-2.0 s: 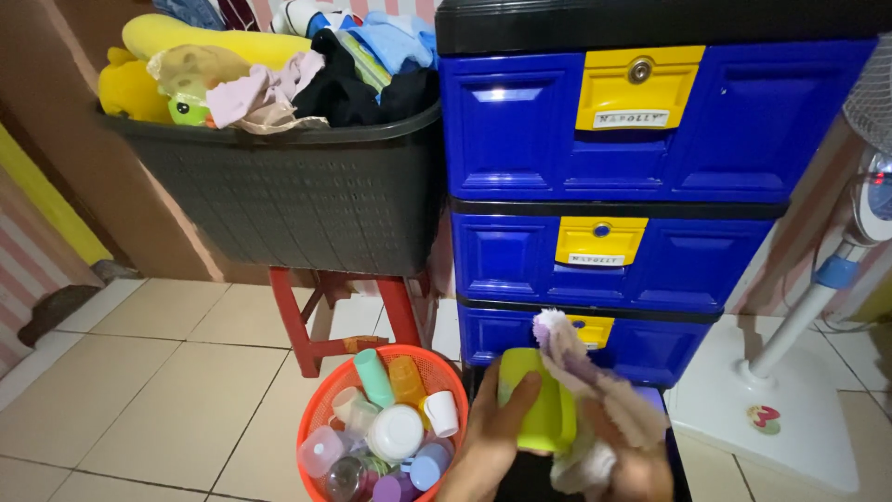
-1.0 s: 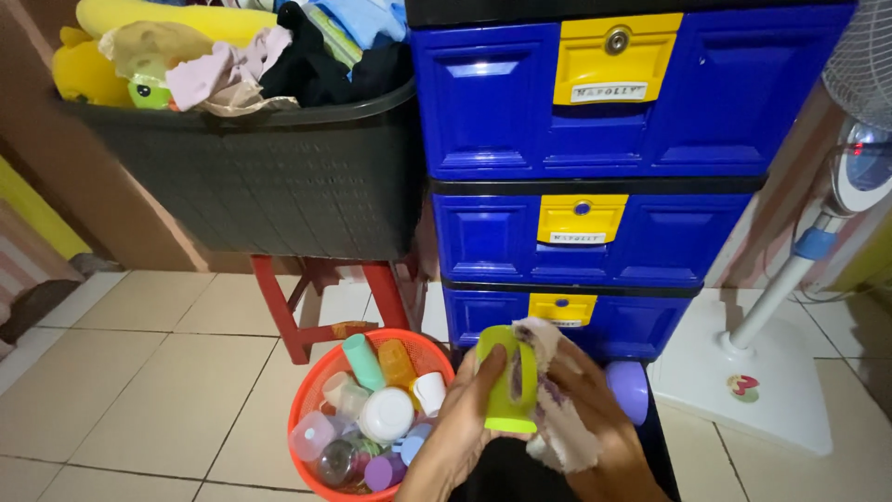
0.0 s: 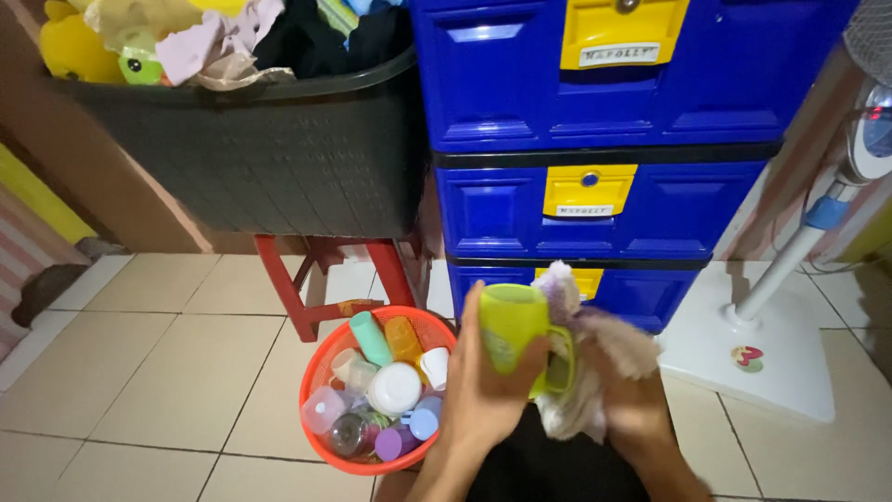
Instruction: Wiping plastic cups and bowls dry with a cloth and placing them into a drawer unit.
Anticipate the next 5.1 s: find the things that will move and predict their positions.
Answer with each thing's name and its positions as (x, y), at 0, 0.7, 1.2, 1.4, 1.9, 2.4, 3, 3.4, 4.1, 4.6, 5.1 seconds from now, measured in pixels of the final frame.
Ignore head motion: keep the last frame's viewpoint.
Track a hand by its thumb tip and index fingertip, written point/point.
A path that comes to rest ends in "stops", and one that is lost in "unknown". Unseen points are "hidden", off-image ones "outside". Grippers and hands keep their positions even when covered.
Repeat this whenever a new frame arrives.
lime green plastic mug: (519, 335) (492, 356) (512, 352) (506, 345) (523, 350) (538, 353) (555, 353) (534, 354) (477, 342) (492, 330) (528, 359)
purple and white cloth: (588, 349) (547, 333) (576, 375) (561, 377) (589, 343) (595, 343) (616, 345) (593, 354) (543, 363) (546, 373) (592, 351)
left hand: (542, 342)/(483, 283) (503, 340)/(479, 310) (551, 384)/(497, 311) (537, 357)/(487, 309) (562, 383)/(496, 298) (567, 394)/(501, 305) (574, 403)/(521, 307) (573, 385)/(528, 324) (517, 383)/(495, 336) (526, 409)/(505, 366) (534, 399)/(511, 323)
right hand: (589, 344)/(575, 327) (540, 378)/(545, 335) (559, 400)/(582, 348) (544, 412)/(572, 347) (516, 448)/(535, 394) (590, 343)/(568, 338) (553, 375)/(567, 327) (591, 367)/(578, 346) (540, 398)/(532, 348) (557, 379)/(549, 354) (588, 342)/(581, 330)

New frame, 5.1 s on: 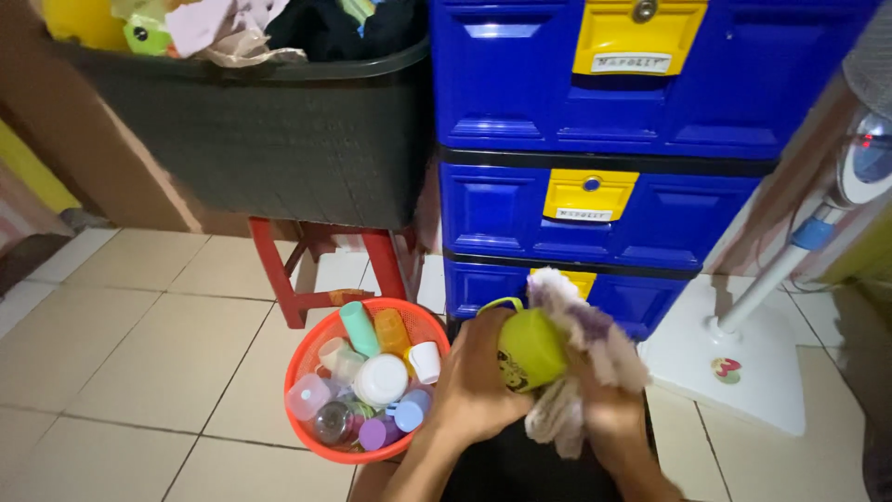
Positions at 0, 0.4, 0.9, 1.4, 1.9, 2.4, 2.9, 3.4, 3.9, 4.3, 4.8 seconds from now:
lime green plastic mug: (528, 349) (543, 356) (550, 370) (546, 360) (526, 355) (512, 309) (501, 306) (484, 322) (497, 332) (505, 337) (485, 331)
purple and white cloth: (588, 346) (595, 340) (602, 345) (608, 338) (577, 330) (520, 380) (494, 382) (549, 357) (563, 344) (580, 352) (553, 336)
left hand: (531, 389)/(513, 312) (545, 396)/(527, 316) (574, 411)/(560, 334) (567, 408)/(546, 330) (537, 357)/(537, 332) (506, 340)/(519, 331) (489, 318)/(529, 332) (460, 303)/(497, 302) (463, 318)/(502, 306) (500, 328)/(508, 310) (483, 318)/(509, 309)
right hand: (586, 337)/(579, 325) (580, 363)/(588, 335) (584, 361)/(573, 342) (596, 355)/(587, 331) (563, 339)/(555, 311) (517, 419)/(511, 381) (509, 430)/(508, 386) (535, 392)/(537, 367) (549, 352)/(552, 313) (547, 361)/(545, 320) (546, 365)/(530, 330)

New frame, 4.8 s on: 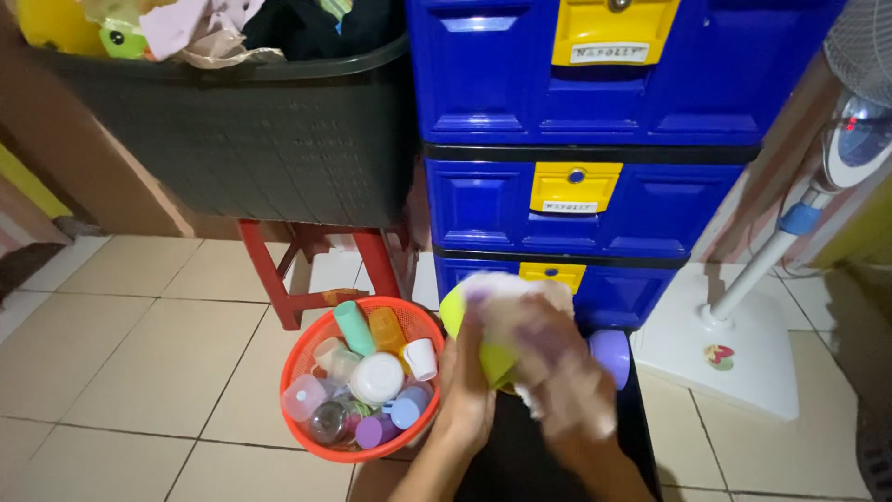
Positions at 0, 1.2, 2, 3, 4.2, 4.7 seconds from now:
lime green plastic mug: (475, 332) (491, 343) (418, 312) (489, 344) (475, 348) (479, 341)
purple and white cloth: (537, 335) (555, 336) (511, 409) outside stops
left hand: (472, 319)/(498, 309) (468, 314)/(491, 316) (387, 296)/(430, 292) (492, 376)/(471, 310) (448, 375)/(455, 357) (494, 387)/(497, 362)
right hand: (536, 363)/(519, 329) (554, 357)/(550, 343) (519, 445)/(514, 431) (495, 366)/(517, 312) (476, 372)/(490, 342) (518, 392)/(510, 364)

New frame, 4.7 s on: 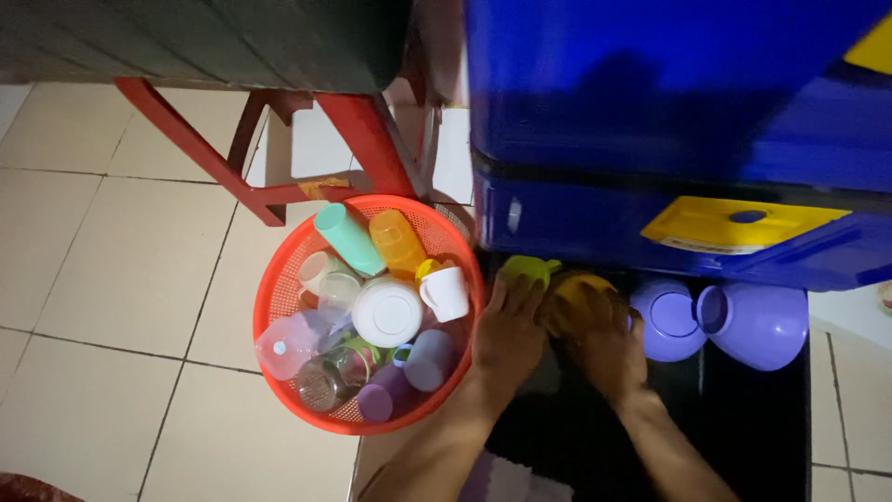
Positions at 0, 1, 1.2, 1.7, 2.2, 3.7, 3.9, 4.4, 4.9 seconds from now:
left hand: (538, 327)/(545, 291) (526, 337)/(532, 303) (528, 334)/(531, 303) (537, 335)/(544, 303) (536, 338)/(545, 311) (542, 340)/(547, 296) (556, 333)/(556, 302) (520, 296)/(521, 266) (456, 280)/(459, 259)
right hand: (570, 331)/(563, 295) (575, 339)/(557, 303) (577, 344)/(556, 305) (624, 399)/(615, 390) (644, 391)/(642, 371) (603, 373)/(588, 339) (610, 377)/(601, 345) (672, 361)/(667, 328) (648, 362)/(635, 311)

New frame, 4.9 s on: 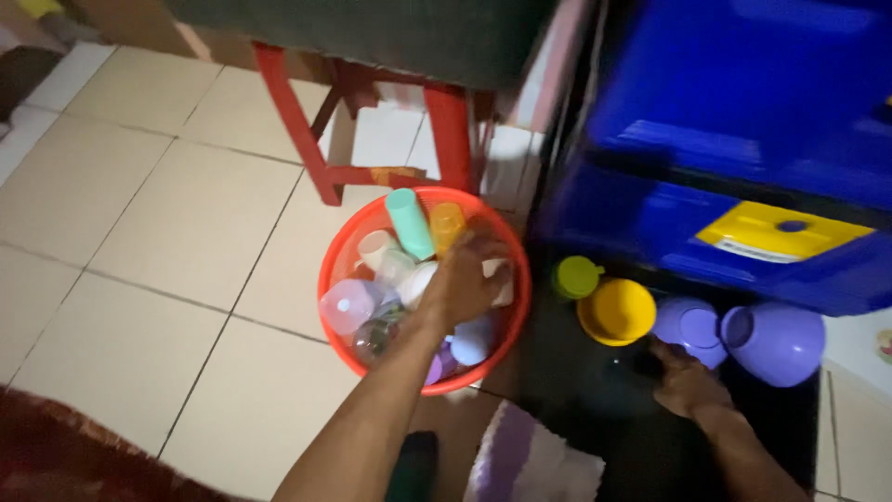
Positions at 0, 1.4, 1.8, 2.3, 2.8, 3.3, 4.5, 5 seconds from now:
purple and white cloth: (532, 460) (532, 460) (532, 460) (532, 460) (532, 460) (532, 460) (541, 438) (616, 373)
white plastic bowl: (418, 284) (418, 284) (427, 277) (426, 280) (429, 285) (440, 290) (513, 277) hidden
left hand: (507, 269)/(511, 252) (395, 280)/(396, 280) (416, 287)/(412, 273) (427, 297)/(423, 282) (418, 293)/(416, 277) (433, 274)/(428, 277) (495, 212)/(536, 232) (593, 216)/(662, 233)
right hand: (656, 384)/(648, 335) (511, 341)/(515, 330) (421, 315)/(429, 264) (430, 306)/(437, 258) (425, 321)/(438, 257) (435, 328)/(456, 257) (562, 420)/(547, 410) (629, 460)/(689, 348)

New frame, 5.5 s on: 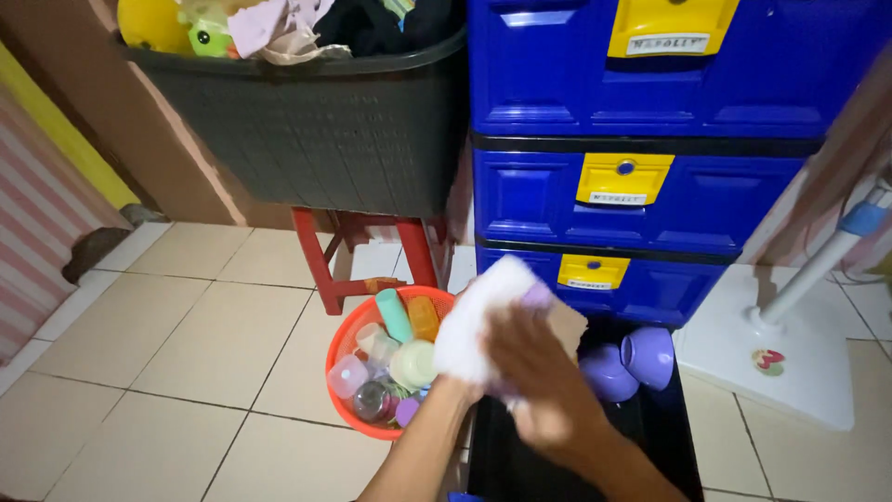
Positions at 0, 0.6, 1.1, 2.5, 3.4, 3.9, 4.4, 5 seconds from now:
purple and white cloth: (505, 328) (516, 326) (535, 329) (546, 302) (563, 357) (542, 330) (549, 332) (544, 352)
white plastic bowl: hidden hidden (501, 352) (489, 313) (516, 310) hidden hidden (500, 309)
left hand: (474, 288)/(509, 292) (467, 304)/(521, 305) (471, 301)/(531, 300) (450, 301)/(509, 295) (468, 306)/(513, 294) (507, 321)/(531, 309) (530, 339)/(537, 337) (454, 301)/(492, 291)
right hand: (526, 379)/(500, 327) (535, 369)/(512, 321) (567, 358)/(555, 320) (583, 338)/(589, 304) (567, 360)/(572, 340) (547, 376)/(523, 334) (538, 371)/(530, 332) (537, 388)/(545, 357)

